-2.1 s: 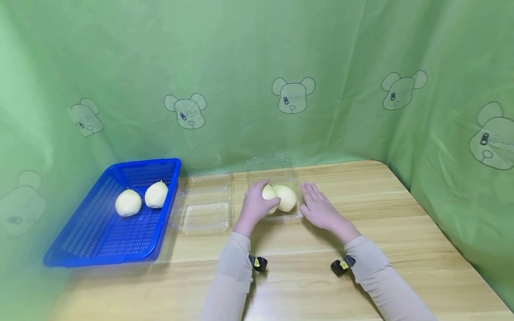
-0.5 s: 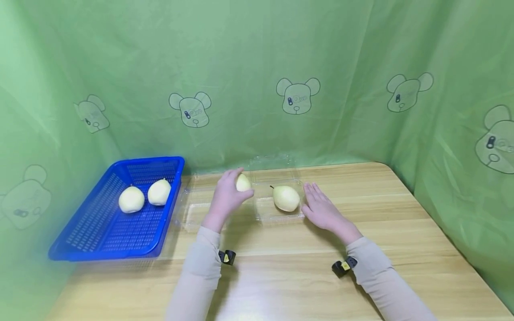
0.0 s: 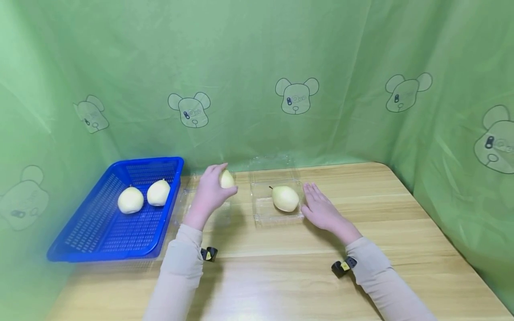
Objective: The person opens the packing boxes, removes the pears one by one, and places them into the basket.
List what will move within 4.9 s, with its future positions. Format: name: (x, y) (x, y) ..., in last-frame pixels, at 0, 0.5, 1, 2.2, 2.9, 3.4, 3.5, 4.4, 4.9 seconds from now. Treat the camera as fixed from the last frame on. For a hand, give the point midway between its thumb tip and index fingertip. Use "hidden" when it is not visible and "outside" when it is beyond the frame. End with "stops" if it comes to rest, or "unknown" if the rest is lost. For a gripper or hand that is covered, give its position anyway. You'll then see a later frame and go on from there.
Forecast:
pale yellow pear: (225, 183) (210, 182) (194, 179) (167, 169) (149, 166) (149, 171) (148, 173) (149, 189) (147, 191)
left hand: (245, 175) (231, 176) (215, 172) (188, 162) (169, 158) (169, 163) (169, 165) (173, 181) (172, 182)

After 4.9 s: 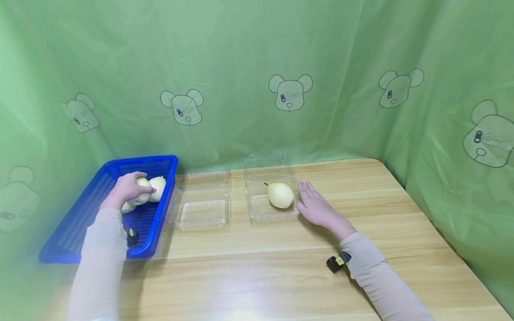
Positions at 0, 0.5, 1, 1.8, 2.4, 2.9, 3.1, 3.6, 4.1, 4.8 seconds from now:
pale yellow pear: (141, 191) (143, 195) (144, 198) (143, 203) stops
left hand: (165, 181) (168, 185) (168, 188) (169, 192) (164, 188) (162, 187) (160, 185) (153, 173) (146, 164) (146, 154)

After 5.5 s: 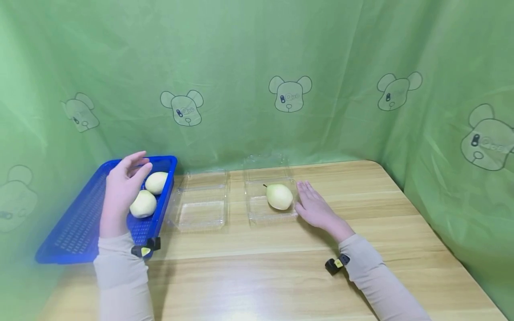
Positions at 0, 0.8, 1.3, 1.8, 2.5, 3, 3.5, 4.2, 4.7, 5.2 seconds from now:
left hand: (162, 156) (206, 157) (239, 160) (264, 166) (284, 180) (293, 184) (296, 186) (296, 188) stops

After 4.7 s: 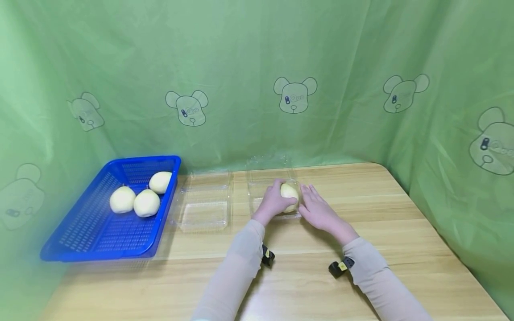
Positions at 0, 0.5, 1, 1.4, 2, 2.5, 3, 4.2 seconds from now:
pale yellow pear: (288, 198) (288, 198) (286, 198) (283, 197) (272, 190) (265, 186) (260, 182) (226, 173)
left hand: (303, 189) (304, 190) (303, 191) (299, 189) (289, 184) (282, 181) (276, 178) (244, 171)

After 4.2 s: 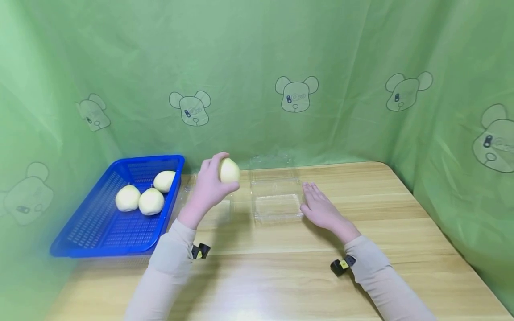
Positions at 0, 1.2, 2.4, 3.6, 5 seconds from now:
pale yellow pear: (227, 172) (190, 169) (147, 160) (129, 177) (117, 194)
left hand: (246, 169) (208, 167) (163, 153) (142, 167) (132, 183)

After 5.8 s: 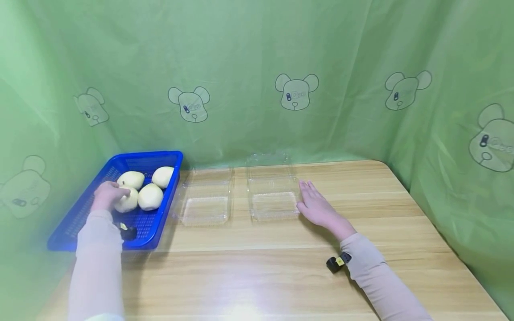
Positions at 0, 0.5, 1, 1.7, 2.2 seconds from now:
left hand: (138, 188) (138, 191) (137, 189) (131, 182) (125, 174)

